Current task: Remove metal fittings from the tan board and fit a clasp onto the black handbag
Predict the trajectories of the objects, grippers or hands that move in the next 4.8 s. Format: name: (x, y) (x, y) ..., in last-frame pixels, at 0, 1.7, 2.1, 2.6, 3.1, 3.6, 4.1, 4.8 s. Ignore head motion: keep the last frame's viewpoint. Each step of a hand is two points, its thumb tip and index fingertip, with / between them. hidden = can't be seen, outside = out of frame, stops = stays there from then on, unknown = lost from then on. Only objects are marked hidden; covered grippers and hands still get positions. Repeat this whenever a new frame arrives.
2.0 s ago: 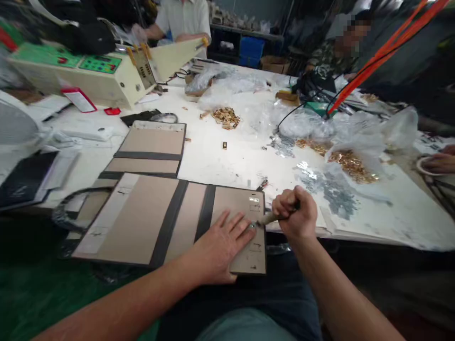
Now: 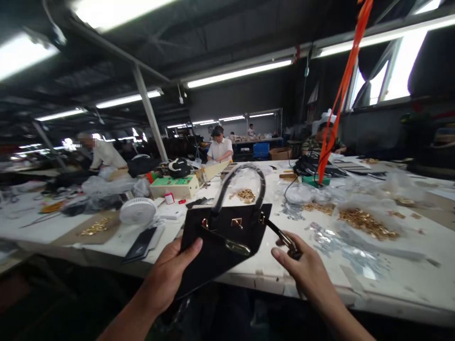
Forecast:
tan and black handbag panel with handles: (220, 244) (345, 306) (311, 286) (313, 280) (309, 275) (302, 278) (319, 292) (326, 301)
slim metal hand tool: (293, 252) hidden (274, 242) (282, 246) (268, 250) (261, 246) (280, 261) (278, 258)
left hand: (204, 241)/(211, 233) (256, 283)/(266, 265) (260, 278)/(264, 279) (266, 273)/(269, 279) (265, 271)/(267, 278) (264, 273)/(265, 279) (266, 281)/(268, 287) (267, 268)/(266, 251)
right hand: (271, 252)/(275, 243) (277, 247)/(285, 242) (270, 255)/(268, 247) (275, 236)/(279, 246) (272, 235)/(278, 250) (257, 238)/(265, 252) (273, 260)/(276, 262) (273, 257)/(275, 259)

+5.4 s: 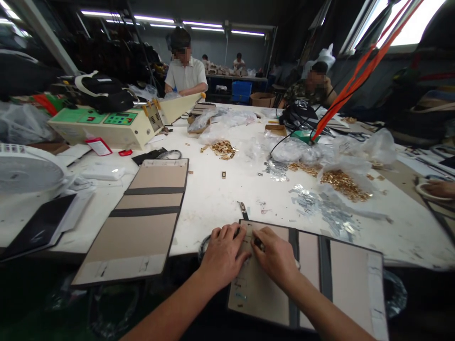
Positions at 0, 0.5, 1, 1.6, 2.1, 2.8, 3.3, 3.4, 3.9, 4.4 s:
tan and black handbag panel with handles: (309, 278) (302, 280) (301, 285) (303, 289) (305, 291) (311, 290) (309, 280) (306, 280) stops
slim metal hand tool: (262, 246) (255, 207) (275, 228) (275, 250) (272, 248) (279, 252) (281, 268) (276, 271) (278, 265) (278, 261)
small silver backing plate: hidden hidden (250, 222) (248, 230) (248, 231) (250, 230) stops
left hand: (246, 250)/(247, 228) (247, 254)/(245, 227) (248, 254)/(245, 227) (249, 255)/(244, 227) (247, 247)/(246, 228) (247, 233)/(246, 230) (248, 234)/(245, 230) (247, 233)/(245, 229) stops
right hand: (255, 241)/(252, 239) (249, 210)/(247, 205) (253, 220)/(254, 224) (254, 228)/(255, 234) (253, 229)/(255, 232) (255, 231)/(257, 237) (258, 241)/(251, 238) (258, 241)/(250, 236) (255, 235)/(253, 238) (256, 234)/(257, 228)

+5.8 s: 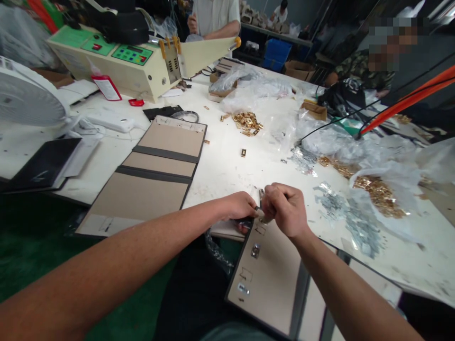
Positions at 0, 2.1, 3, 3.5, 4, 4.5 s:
tan and black handbag panel with handles: (156, 166) (156, 171) (144, 155) (211, 254) (210, 263) (205, 272)
slim metal hand tool: (269, 210) hidden (360, 243) hidden hidden hidden

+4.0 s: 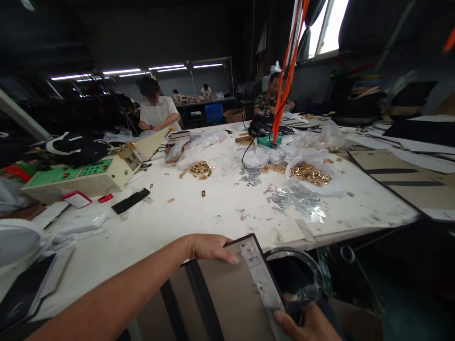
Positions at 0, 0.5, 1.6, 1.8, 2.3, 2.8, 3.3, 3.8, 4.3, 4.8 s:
tan and black handbag panel with handles: (188, 303) (192, 319) (193, 301) (193, 296) (194, 296) (194, 304) stops
slim metal hand tool: hidden hidden (263, 255) (262, 256) (261, 241) (283, 204) (279, 203) (252, 233) (253, 237) (258, 227)
small silver backing plate: hidden hidden hidden hidden hidden (276, 208) (274, 202) (246, 243) stops
left hand: (239, 265)/(244, 262) (235, 254)/(248, 228) (241, 260)/(244, 244) (240, 259)/(245, 243) (240, 258)/(243, 243) (242, 262)/(243, 245) (243, 263)/(243, 246) (242, 262)/(242, 245) (243, 259)/(243, 245) (244, 247)/(243, 247)
right hand: (276, 312)/(276, 299) (266, 303)/(262, 297) (256, 253)/(250, 239) (256, 255)/(249, 239) (257, 238)/(253, 232) (279, 210)/(280, 210) (275, 207)/(275, 207) (248, 243)/(246, 245) (249, 242)/(248, 241) (245, 211)/(255, 220)

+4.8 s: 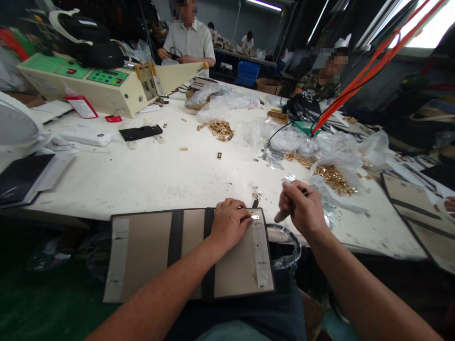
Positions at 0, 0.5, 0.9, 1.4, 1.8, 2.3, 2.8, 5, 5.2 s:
tan and black handbag panel with handles: (191, 254) (190, 253) (193, 250) (192, 254) (193, 249) (194, 255) (193, 247) (195, 215) (195, 216)
slim metal hand tool: (288, 208) (263, 206) (264, 204) (262, 200) (264, 208) (261, 219) (266, 205) (306, 189) (306, 188)
left hand: (251, 221)/(250, 220) (248, 217)/(251, 216) (248, 212)/(242, 212) (248, 213)/(243, 214) (248, 213)/(243, 213) (247, 222)/(243, 208) (240, 286)/(259, 260) (247, 250)/(257, 240) (248, 251)/(257, 240)
right hand: (280, 187)/(284, 201) (259, 190)/(264, 206) (259, 189)/(264, 208) (251, 190)/(257, 209) (269, 192)/(272, 210) (255, 222)/(253, 219) (256, 215)/(257, 206) (300, 191)/(298, 189) (300, 191)/(299, 190)

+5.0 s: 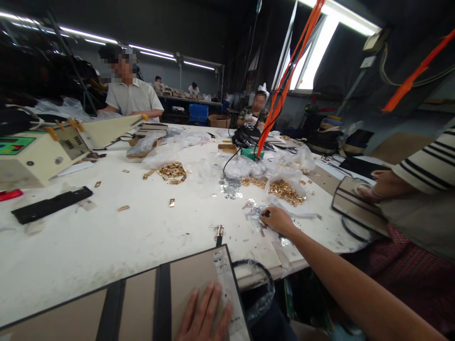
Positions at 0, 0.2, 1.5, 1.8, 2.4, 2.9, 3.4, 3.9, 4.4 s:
tan and black handbag panel with handles: (139, 311) (140, 312) outside outside outside outside outside outside outside
slim metal hand tool: (269, 214) (269, 213) (259, 311) (255, 314) (249, 303) (251, 292) (243, 284) (225, 295) (221, 308)
small silver backing plate: (261, 218) (262, 218) (232, 301) (229, 302) stops
left hand: (222, 328)/(230, 308) (223, 330)/(230, 308) outside/(234, 312) outside/(232, 315) outside/(233, 311) outside/(235, 314) outside/(235, 311) outside/(235, 315) outside/(234, 317)
right hand: (264, 218)/(262, 217) (264, 218)/(264, 216) (237, 300)/(236, 296) (235, 302)/(233, 300) (235, 304)/(232, 300) (252, 255)/(259, 274) (260, 248)/(259, 267) (224, 272)/(234, 296) (222, 285)/(233, 310)

